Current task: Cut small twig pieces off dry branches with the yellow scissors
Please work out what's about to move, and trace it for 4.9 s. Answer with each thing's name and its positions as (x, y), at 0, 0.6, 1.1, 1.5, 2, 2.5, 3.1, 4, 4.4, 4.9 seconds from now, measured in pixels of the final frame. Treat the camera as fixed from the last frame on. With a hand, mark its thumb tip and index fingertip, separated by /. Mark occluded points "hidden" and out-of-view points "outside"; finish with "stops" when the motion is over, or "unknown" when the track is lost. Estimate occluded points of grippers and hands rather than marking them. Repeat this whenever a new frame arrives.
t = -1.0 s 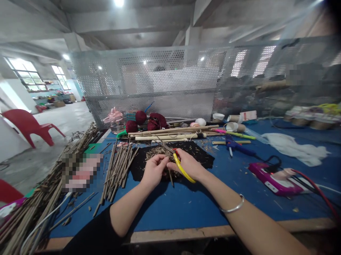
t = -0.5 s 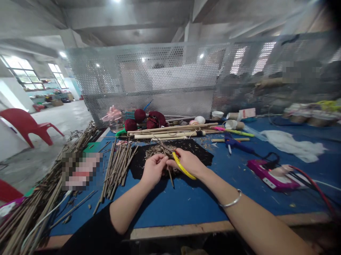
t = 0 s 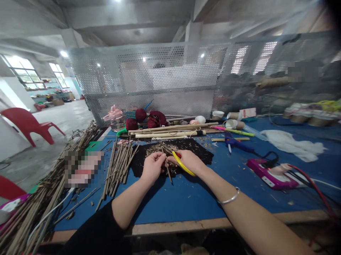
short dry twig: (169, 172) (171, 172) (170, 172) (169, 172) (170, 172) (168, 172) (167, 169) (167, 169) (165, 166) (163, 166)

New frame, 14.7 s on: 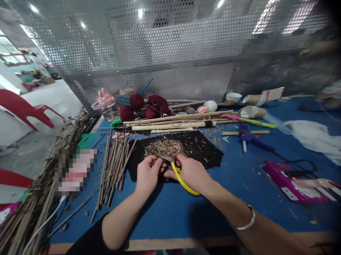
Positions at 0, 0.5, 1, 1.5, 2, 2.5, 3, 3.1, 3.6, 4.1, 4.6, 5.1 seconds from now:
yellow-handled scissors: (174, 166) (174, 164) (174, 163) (174, 164) (172, 165) (174, 164) (189, 148) (187, 149) (185, 151) (183, 151) (185, 151) (183, 158)
long dry twig: hidden hidden hidden hidden hidden hidden hidden hidden hidden hidden (117, 153) (156, 170)
left hand: (164, 158)/(164, 159) (165, 159)/(165, 160) (165, 158)/(163, 157) (164, 159)/(164, 158) (163, 160)/(164, 163) (162, 158)/(161, 159) (129, 166)/(130, 154) (127, 171)/(124, 162) (127, 160)/(123, 159) (130, 155)/(126, 152) (121, 147)/(121, 146) (160, 171)/(156, 165)
right hand: (166, 173)/(176, 164) (165, 172)/(175, 160) (167, 168)/(178, 166) (166, 175)/(176, 161) (165, 173)/(177, 163) (168, 168)/(179, 165) (182, 149)/(188, 150) (181, 150)/(187, 152) (179, 153)/(185, 154) (177, 155)/(182, 154) (178, 153)/(184, 153) (170, 173)/(175, 165)

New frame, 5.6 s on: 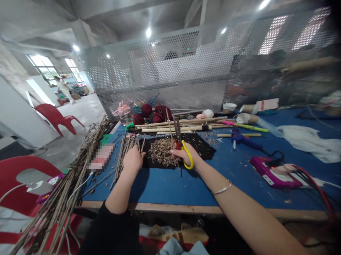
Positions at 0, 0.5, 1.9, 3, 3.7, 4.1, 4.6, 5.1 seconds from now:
yellow-handled scissors: (182, 144) (181, 144) (175, 147) (176, 153) stops
long dry twig: (176, 147) (175, 147) (175, 158) (180, 180) stops
left hand: (145, 153)/(140, 149) (132, 155)/(130, 151) (161, 135)/(164, 137) (176, 155)/(173, 155) (175, 156)/(173, 156) (174, 155)/(173, 156) (173, 154)/(174, 154) (172, 153)/(172, 152)
right hand: (170, 151)/(175, 150) (170, 150)/(175, 150) (165, 154)/(171, 155) (169, 160)/(176, 156) (169, 160)/(177, 157) (169, 158)/(178, 160) (170, 161)/(177, 155) (171, 158)/(181, 160)

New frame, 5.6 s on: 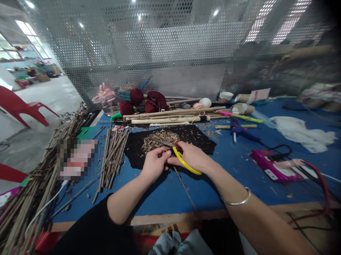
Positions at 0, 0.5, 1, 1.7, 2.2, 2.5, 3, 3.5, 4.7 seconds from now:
long dry twig: (182, 183) (181, 184) (180, 184) (180, 183) (177, 181) (173, 180) (174, 177) stops
left hand: (173, 152)/(174, 150) (173, 150)/(173, 155) (172, 149)/(172, 151) (169, 147)/(170, 153) (170, 148)/(169, 152) (167, 145)/(165, 150) (168, 146)/(169, 148) (170, 148)/(169, 150) (167, 146)/(167, 148)
right hand: (169, 162)/(176, 150) (168, 160)/(176, 152) (166, 158)/(175, 150) (167, 160)/(176, 150) (167, 158)/(177, 156) (167, 158)/(178, 155) (167, 154)/(177, 153) (167, 158)/(176, 150) (168, 159)/(178, 152)

